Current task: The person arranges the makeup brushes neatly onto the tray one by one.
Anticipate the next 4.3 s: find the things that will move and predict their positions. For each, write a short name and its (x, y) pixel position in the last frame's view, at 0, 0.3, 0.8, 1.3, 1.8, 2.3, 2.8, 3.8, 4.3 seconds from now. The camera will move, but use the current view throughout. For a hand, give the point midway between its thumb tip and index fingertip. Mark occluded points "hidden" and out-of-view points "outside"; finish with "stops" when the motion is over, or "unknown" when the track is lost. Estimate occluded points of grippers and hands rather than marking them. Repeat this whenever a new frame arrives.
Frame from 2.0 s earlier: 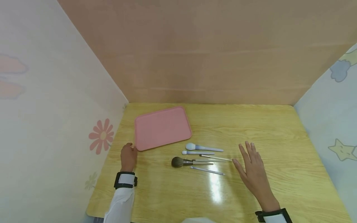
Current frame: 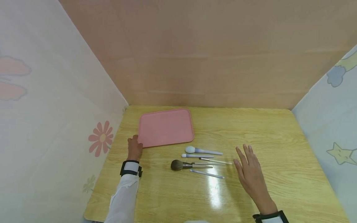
pink tray: (166, 128) (167, 128) (169, 127) (171, 127) (173, 127) (173, 127) (176, 126) (182, 126) (185, 125)
left hand: (140, 141) (141, 140) (142, 139) (145, 138) (145, 139) (145, 138) (149, 137) (155, 136) (158, 136)

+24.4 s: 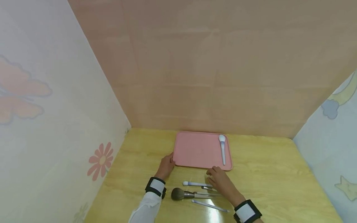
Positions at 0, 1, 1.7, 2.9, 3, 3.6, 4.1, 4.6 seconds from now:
right hand: (210, 179) (208, 185) (208, 185) (209, 186) (209, 186) (209, 186) (210, 185) (211, 184)

